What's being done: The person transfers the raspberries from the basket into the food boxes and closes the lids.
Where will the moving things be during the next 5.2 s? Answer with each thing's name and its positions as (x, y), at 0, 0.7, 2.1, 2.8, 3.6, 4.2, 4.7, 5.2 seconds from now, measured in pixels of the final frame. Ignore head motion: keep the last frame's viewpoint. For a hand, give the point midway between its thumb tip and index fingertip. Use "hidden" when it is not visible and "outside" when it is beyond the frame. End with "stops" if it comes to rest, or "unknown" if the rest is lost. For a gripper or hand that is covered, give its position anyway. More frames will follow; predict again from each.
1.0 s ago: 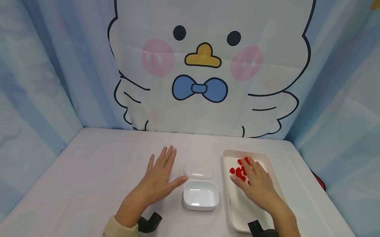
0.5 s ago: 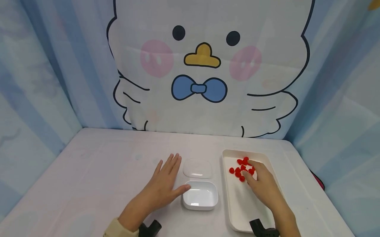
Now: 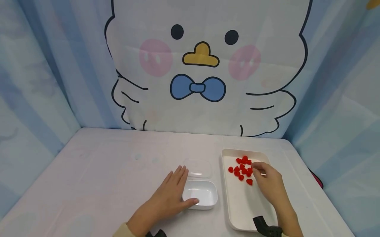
red raspberry: (249, 182) (249, 182) (249, 182) (249, 180) (240, 174) (231, 171) (217, 171) (207, 176)
wooden toothpick: hidden (260, 179) (255, 181) (257, 178) (249, 174) (239, 171) (226, 172) (217, 176)
right hand: (253, 166) (251, 172) (249, 180) (250, 178) (242, 171) (233, 167) (218, 168) (208, 173)

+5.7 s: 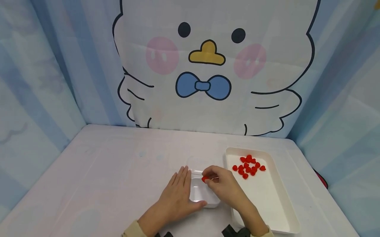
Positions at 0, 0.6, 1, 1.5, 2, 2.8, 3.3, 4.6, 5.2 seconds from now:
red raspberry: (204, 179) (198, 189) (199, 193) stops
wooden toothpick: (213, 178) (205, 188) (205, 188) (208, 182) (223, 174) (242, 166) (249, 166) (249, 173) (249, 174)
right hand: (205, 177) (199, 186) (199, 187) (204, 180) (217, 172) (237, 163) (244, 164) (244, 173) (245, 173)

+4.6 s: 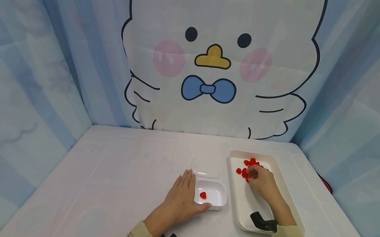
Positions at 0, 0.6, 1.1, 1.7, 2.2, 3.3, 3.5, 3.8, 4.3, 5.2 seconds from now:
red raspberry: (248, 180) (247, 180) (246, 181) (246, 179) (244, 176) (236, 175) (232, 175) (228, 176) (221, 180) (211, 189)
wooden toothpick: (253, 176) (253, 177) (253, 179) (253, 177) (252, 175) (245, 175) (242, 175) (237, 176) (230, 179) (220, 187)
right hand: (248, 176) (249, 176) (248, 178) (247, 176) (245, 173) (237, 170) (234, 171) (229, 172) (222, 177) (212, 186)

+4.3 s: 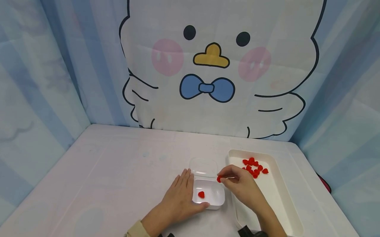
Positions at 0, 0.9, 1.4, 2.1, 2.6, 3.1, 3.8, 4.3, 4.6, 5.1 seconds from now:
red raspberry: (219, 179) (210, 189) (208, 195) stops
wooden toothpick: (229, 178) (218, 186) (213, 190) (219, 184) (227, 179) (235, 177) (248, 170) (256, 168) (260, 167) (259, 169)
right hand: (220, 176) (211, 185) (207, 188) (211, 184) (218, 178) (227, 174) (242, 169) (250, 165) (254, 165) (255, 168)

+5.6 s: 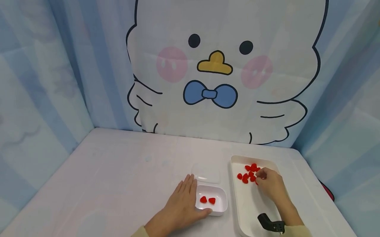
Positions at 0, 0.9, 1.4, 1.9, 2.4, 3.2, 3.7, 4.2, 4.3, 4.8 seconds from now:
red raspberry: (257, 182) (258, 182) (258, 183) (254, 183) (249, 184) (241, 183) (234, 183) (226, 186) (224, 187) (216, 192)
wooden toothpick: (261, 178) (261, 181) (262, 181) (260, 182) (257, 183) (252, 184) (245, 183) (235, 184) (233, 185) (224, 189)
right hand: (257, 177) (256, 181) (257, 181) (254, 179) (248, 179) (241, 179) (235, 179) (225, 181) (223, 183) (215, 189)

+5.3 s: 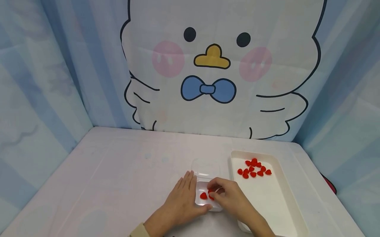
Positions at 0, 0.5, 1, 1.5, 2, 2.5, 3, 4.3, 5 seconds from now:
red raspberry: (210, 192) (207, 201) stops
wooden toothpick: (217, 190) (220, 188) (234, 179) (244, 171) (254, 169) (255, 168) (255, 169) (255, 173) (254, 173)
right hand: (209, 190) (211, 188) (224, 177) (236, 169) (245, 164) (248, 164) (248, 166) (251, 173) (251, 173)

